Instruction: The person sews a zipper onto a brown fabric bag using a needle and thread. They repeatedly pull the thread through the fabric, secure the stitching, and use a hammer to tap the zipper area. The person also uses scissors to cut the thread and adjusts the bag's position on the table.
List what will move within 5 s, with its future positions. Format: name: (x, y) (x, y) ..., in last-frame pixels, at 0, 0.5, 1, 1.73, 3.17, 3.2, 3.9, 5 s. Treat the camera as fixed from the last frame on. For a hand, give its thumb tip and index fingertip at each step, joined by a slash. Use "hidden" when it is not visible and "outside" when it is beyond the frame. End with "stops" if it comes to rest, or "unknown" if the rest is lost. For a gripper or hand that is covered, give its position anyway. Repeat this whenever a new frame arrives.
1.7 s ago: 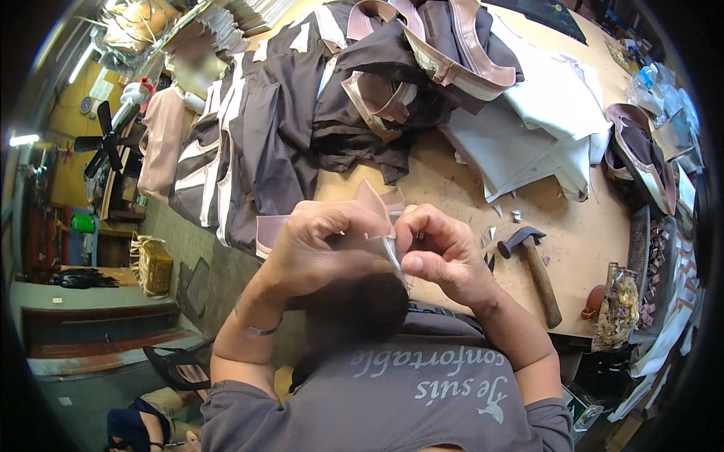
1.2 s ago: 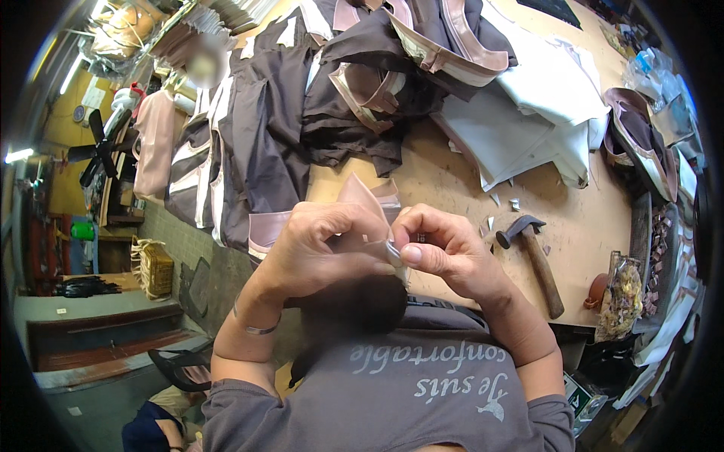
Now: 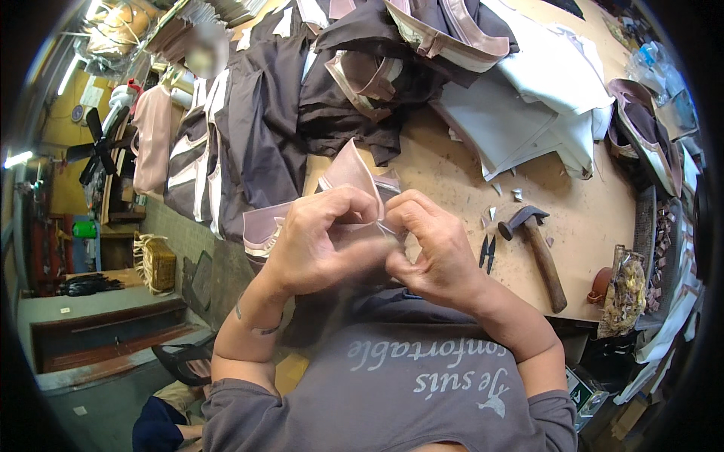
brown fabric bag with pink and white trim: (345, 243) (331, 254) (335, 245) (333, 243) (334, 244) (335, 244) (341, 238) (344, 248)
left hand: (383, 242)/(370, 216) (357, 263)/(354, 246) (363, 264)/(364, 253) (373, 266)/(370, 254) (372, 285)/(361, 266) (373, 286)/(361, 266) (360, 270)/(364, 254) (380, 297)/(380, 285)
right hand: (387, 249)/(389, 226) (384, 245)/(381, 219) (396, 238)/(382, 233) (382, 257)/(384, 234) (386, 260)/(386, 251) (386, 259)/(386, 251) (400, 265)/(391, 244) (396, 298)/(403, 292)

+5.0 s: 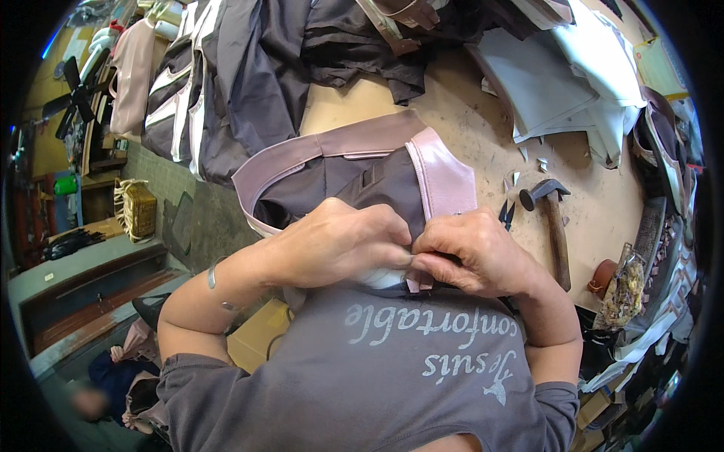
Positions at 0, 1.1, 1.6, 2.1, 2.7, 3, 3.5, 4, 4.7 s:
brown fabric bag with pink and white trim: (356, 198) (357, 202) (354, 203) (350, 203) (348, 202) (348, 202) (347, 200) (352, 190) (336, 69)
left hand: (398, 263)/(398, 247) (386, 266)/(395, 258) (382, 260)/(384, 255) (371, 274)/(385, 263) (380, 272)/(392, 261) (384, 269)/(382, 260) (378, 269)/(375, 261) (304, 151)/(300, 141) (330, 158)/(383, 121)
right hand: (417, 266)/(425, 258) (439, 256)/(432, 240) (405, 266)/(408, 250) (413, 258)/(414, 252) (400, 267)/(402, 260) (400, 267)/(406, 260) (395, 270)/(405, 264) (385, 277)/(387, 279) (410, 175)/(405, 160)

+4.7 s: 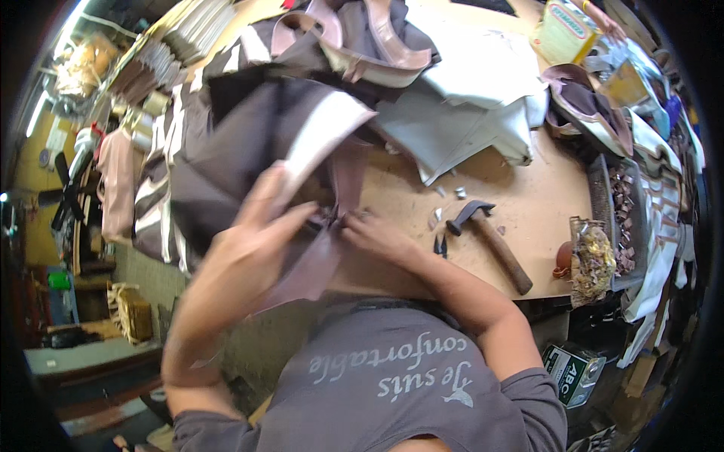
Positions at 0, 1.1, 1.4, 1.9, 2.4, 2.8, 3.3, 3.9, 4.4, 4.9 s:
brown fabric bag with pink and white trim: (271, 175) (301, 207) (301, 209) (208, 191) (147, 206) (237, 49) (335, 74) (332, 26) (324, 44) (323, 41)
wooden-handled hammer: (493, 242) (408, 233) (397, 255) (448, 244) (434, 237) stops
left hand: (272, 239)/(300, 207) (350, 226)/(349, 196) (345, 219)/(348, 196) (211, 251)/(225, 238) (146, 183)/(148, 176) (224, 134)/(200, 110) (315, 150)/(315, 130) (288, 159)/(285, 138) (272, 120)/(254, 108) (276, 121)/(270, 99)
right hand: (352, 242)/(346, 231) (402, 234)/(397, 221) (401, 255)/(368, 229) (421, 245)/(428, 192) (248, 279)/(232, 251) outside (387, 23)/(401, 7) (347, 81)/(330, 73) (327, 122)/(316, 107) (325, 116)/(317, 109)

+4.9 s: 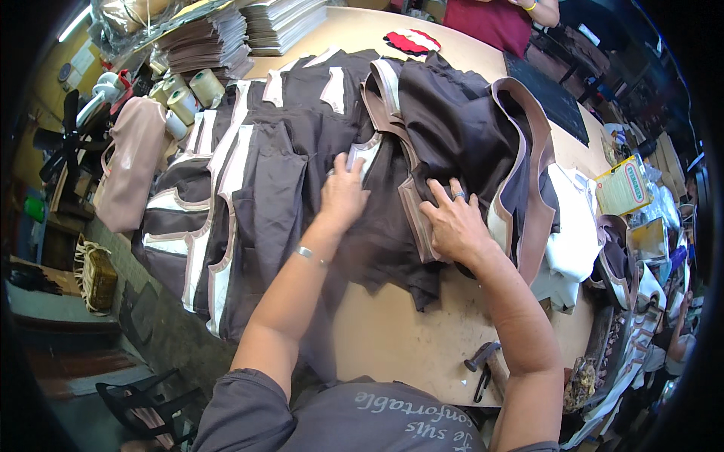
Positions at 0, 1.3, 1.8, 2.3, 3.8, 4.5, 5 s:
brown fabric bag with pink and white trim: (475, 147) (477, 203) stops
brown fabric bag with pink and white trim: (382, 215) (369, 316) (442, 355) (453, 352) (432, 332) stops
wooden-handled hammer: (496, 368) (496, 368) (503, 374) (522, 375) (531, 379) stops
black thread snips: (482, 384) (482, 384) (482, 384) (482, 384) (508, 393) (510, 389) (503, 392)
left hand: (367, 193)/(370, 165) (410, 430)/(429, 404) (474, 405)/(495, 396) (492, 387)/(500, 379) (489, 382)/(485, 375) stops
right hand: (439, 227)/(430, 213) (403, 341)/(370, 357) (481, 366)/(491, 354) (497, 371)/(512, 359) (502, 384)/(486, 390) (497, 383)/(484, 391) (492, 379)/(482, 388)

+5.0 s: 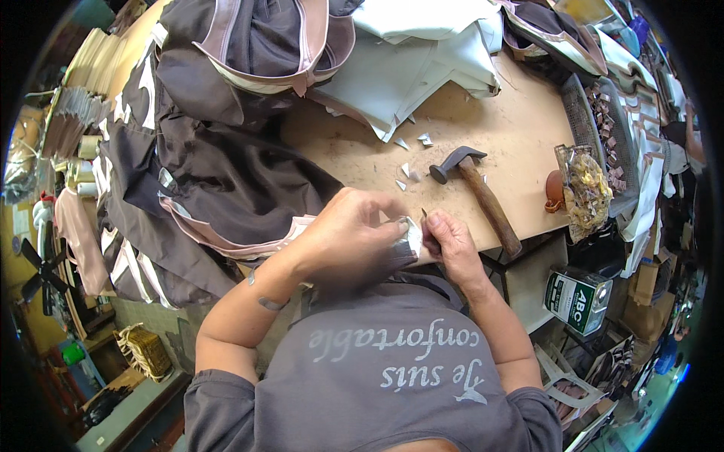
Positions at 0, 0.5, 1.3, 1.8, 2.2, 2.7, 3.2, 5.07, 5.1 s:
brown fabric bag with pink and white trim: (260, 192) (256, 205) (228, 229) (219, 231) (248, 219) (243, 222) (227, 232) (231, 219) (229, 220)
wooden-handled hammer: (484, 197) (481, 200) (524, 166) stops
black thread snips: (430, 228) (445, 214) stops
left hand: (402, 228)/(394, 221) (300, 223)/(289, 213) (135, 255)/(112, 250) (128, 256)/(118, 238) (223, 233)/(223, 219) (347, 244)/(338, 229) (330, 271)/(322, 248) (309, 266)/(312, 246) (306, 268)/(309, 247)
right hand: (426, 218)/(426, 236) (448, 187)/(448, 161) (401, 152)/(414, 127) (386, 272)/(372, 267) (493, 187)/(491, 179) (395, 258)/(392, 243) (338, 261)/(341, 260) (344, 261)/(314, 235) (343, 264)/(312, 235)

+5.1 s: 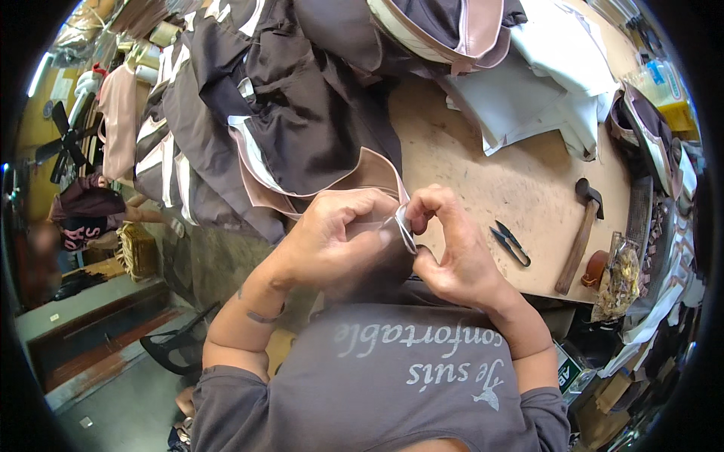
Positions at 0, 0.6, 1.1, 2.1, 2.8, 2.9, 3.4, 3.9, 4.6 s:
brown fabric bag with pink and white trim: (322, 158) (309, 158) (313, 161) (310, 167) (313, 174) (316, 173) (322, 177) stops
left hand: (387, 243)/(397, 222) (399, 255)/(389, 221) (380, 254)/(380, 242) (386, 247)/(381, 251) (386, 271)/(372, 270) (381, 259)/(366, 251) (388, 279)/(371, 265) (385, 279)/(371, 265) (381, 252)/(373, 257)
right hand: (419, 252)/(409, 213) (400, 244)/(396, 213) (400, 227)/(401, 213) (395, 234)/(396, 222) (393, 239)/(392, 231) (392, 238)/(391, 229) (397, 245)/(399, 237) (411, 247)/(407, 237) (413, 246)/(408, 238)

